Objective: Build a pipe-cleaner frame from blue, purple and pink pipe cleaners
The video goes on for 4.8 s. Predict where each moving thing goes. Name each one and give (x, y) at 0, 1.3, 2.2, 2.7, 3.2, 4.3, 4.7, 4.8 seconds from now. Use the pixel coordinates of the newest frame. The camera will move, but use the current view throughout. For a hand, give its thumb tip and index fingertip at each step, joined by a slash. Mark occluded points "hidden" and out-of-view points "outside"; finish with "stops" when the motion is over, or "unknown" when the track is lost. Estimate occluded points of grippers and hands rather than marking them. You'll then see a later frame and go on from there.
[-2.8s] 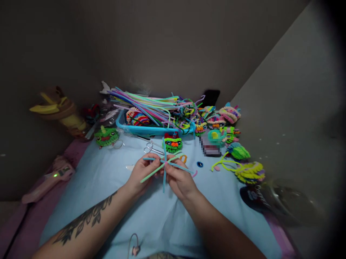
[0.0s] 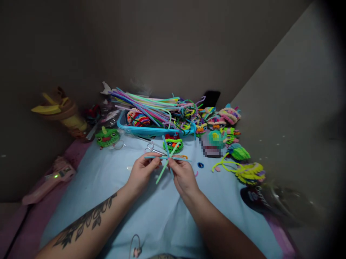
blue, green and purple pipe-cleaner frame: (168, 159) (163, 158) (166, 166) (170, 158) (160, 151) (167, 130) (162, 128) (159, 130)
left hand: (159, 159)/(160, 157) (164, 159)/(162, 161) (168, 165)/(162, 172) (166, 163)/(163, 160) (152, 153)/(149, 150) (150, 133)/(149, 139) (142, 123)/(144, 125) (146, 124)/(148, 123)
right hand: (169, 159)/(169, 162) (165, 163)/(167, 160) (167, 165)/(170, 166) (173, 158)/(175, 157) (166, 145)/(166, 140) (167, 128)/(165, 131) (161, 127)/(166, 129) (157, 130)/(163, 132)

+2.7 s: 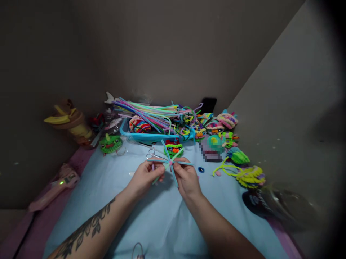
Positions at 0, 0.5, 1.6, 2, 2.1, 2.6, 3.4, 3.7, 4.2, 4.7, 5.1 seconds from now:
blue, green and purple pipe-cleaner frame: (170, 163) (161, 157) (167, 137) (162, 135) (159, 137) (156, 139) (147, 126) (152, 129) (149, 127) (149, 122) (155, 125)
left hand: (167, 168)/(164, 165) (153, 158)/(150, 156) (151, 140)/(151, 146) (144, 130)/(146, 132) (147, 131)/(149, 130) (158, 139)/(155, 146) (149, 125)/(146, 132) (156, 129)/(151, 134) (151, 124)/(149, 130) (150, 117)/(147, 125) (158, 123)/(154, 131)
right hand: (173, 163)/(176, 162) (167, 151)/(166, 146) (167, 135)/(165, 137) (161, 134)/(166, 136) (157, 137)/(164, 138) (157, 140)/(160, 142) (162, 131)/(158, 139) (153, 132)/(156, 138) (168, 134)/(166, 139) (157, 128)/(153, 129) (154, 128)/(155, 132)

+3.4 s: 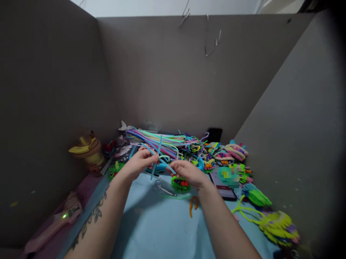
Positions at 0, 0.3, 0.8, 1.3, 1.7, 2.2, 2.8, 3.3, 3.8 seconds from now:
blue, green and purple pipe-cleaner frame: (159, 158) (163, 162) (161, 160) (160, 154) (166, 157) (157, 157) (165, 174) (172, 154) (168, 153)
left hand: (161, 157)/(158, 164) (168, 163)/(162, 166) (163, 157)/(160, 162) (162, 150)/(158, 157) (169, 156)/(165, 162) (157, 149)/(153, 155) (170, 174)/(162, 179) (161, 153)/(160, 157) (171, 157)/(166, 163)
right hand: (173, 165)/(168, 171) (165, 166)/(167, 171) (180, 170)/(177, 173) (168, 161)/(164, 160) (166, 161)/(165, 163) (158, 174)/(157, 177) (172, 170)/(169, 173) (183, 155)/(179, 157) (172, 161)/(169, 164)

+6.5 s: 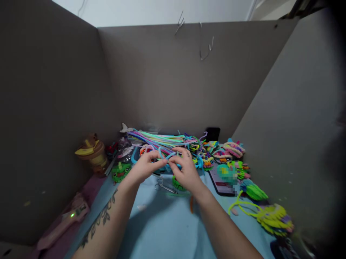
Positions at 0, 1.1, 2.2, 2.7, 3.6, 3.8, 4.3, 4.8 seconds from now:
blue, green and purple pipe-cleaner frame: (167, 158) (166, 154) (170, 152) (168, 155) (171, 163) (170, 163) (168, 163) (170, 160)
left hand: (168, 161)/(164, 166) (171, 164)/(168, 163) (165, 154)/(163, 151) (163, 152)/(160, 152) (168, 162)/(168, 161) (168, 162)/(168, 159) (166, 162)/(166, 159) (164, 162)/(166, 165)
right hand: (171, 162)/(168, 165) (168, 161)/(169, 163) (176, 156)/(179, 159) (173, 157)/(177, 160) (176, 163)/(171, 165) stops

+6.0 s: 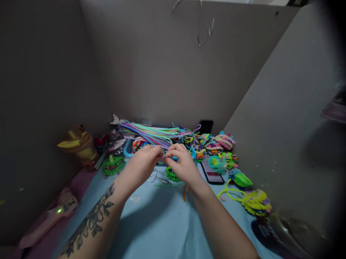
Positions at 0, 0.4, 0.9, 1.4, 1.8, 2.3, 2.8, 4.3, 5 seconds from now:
blue, green and purple pipe-cleaner frame: (164, 156) (163, 157) (164, 159) (165, 150) (168, 160) (165, 151) (162, 152) (163, 149) (162, 148)
left hand: (158, 156)/(161, 160) (158, 155)/(161, 158) (162, 152)/(163, 156) (157, 145)/(157, 151) (162, 149)/(163, 158) (163, 147)/(159, 156) (161, 147)/(163, 146) (162, 154)/(161, 158) (162, 155)/(161, 161)
right hand: (166, 157)/(163, 160) (166, 155)/(164, 157) (169, 153)/(168, 157) (177, 144)/(173, 139) (173, 150)/(169, 151) (160, 157)/(163, 157) (165, 153)/(165, 155) (166, 159)/(166, 156) (167, 160)/(160, 154)

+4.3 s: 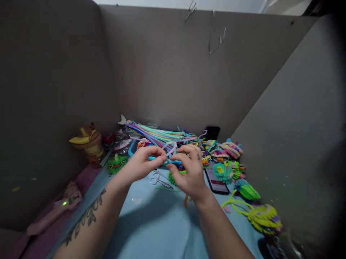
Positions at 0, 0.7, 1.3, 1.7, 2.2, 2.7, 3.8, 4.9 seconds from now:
blue, green and purple pipe-cleaner frame: (169, 153) (167, 151) (167, 152) (167, 152) (165, 147) (167, 154) (167, 158) (170, 153)
left hand: (167, 158)/(166, 162) (166, 159)/(165, 164) (166, 158)/(165, 162) (166, 159)/(166, 163) (168, 160)/(167, 162) (168, 164)/(170, 165) (163, 147)/(161, 149) (165, 153)/(164, 158)
right hand: (171, 163)/(171, 161) (171, 164)/(165, 158) (172, 160)/(165, 158) (175, 159)/(167, 159) (176, 160)/(169, 161) (171, 164)/(171, 168) (175, 154)/(174, 150) (168, 159)/(169, 158)

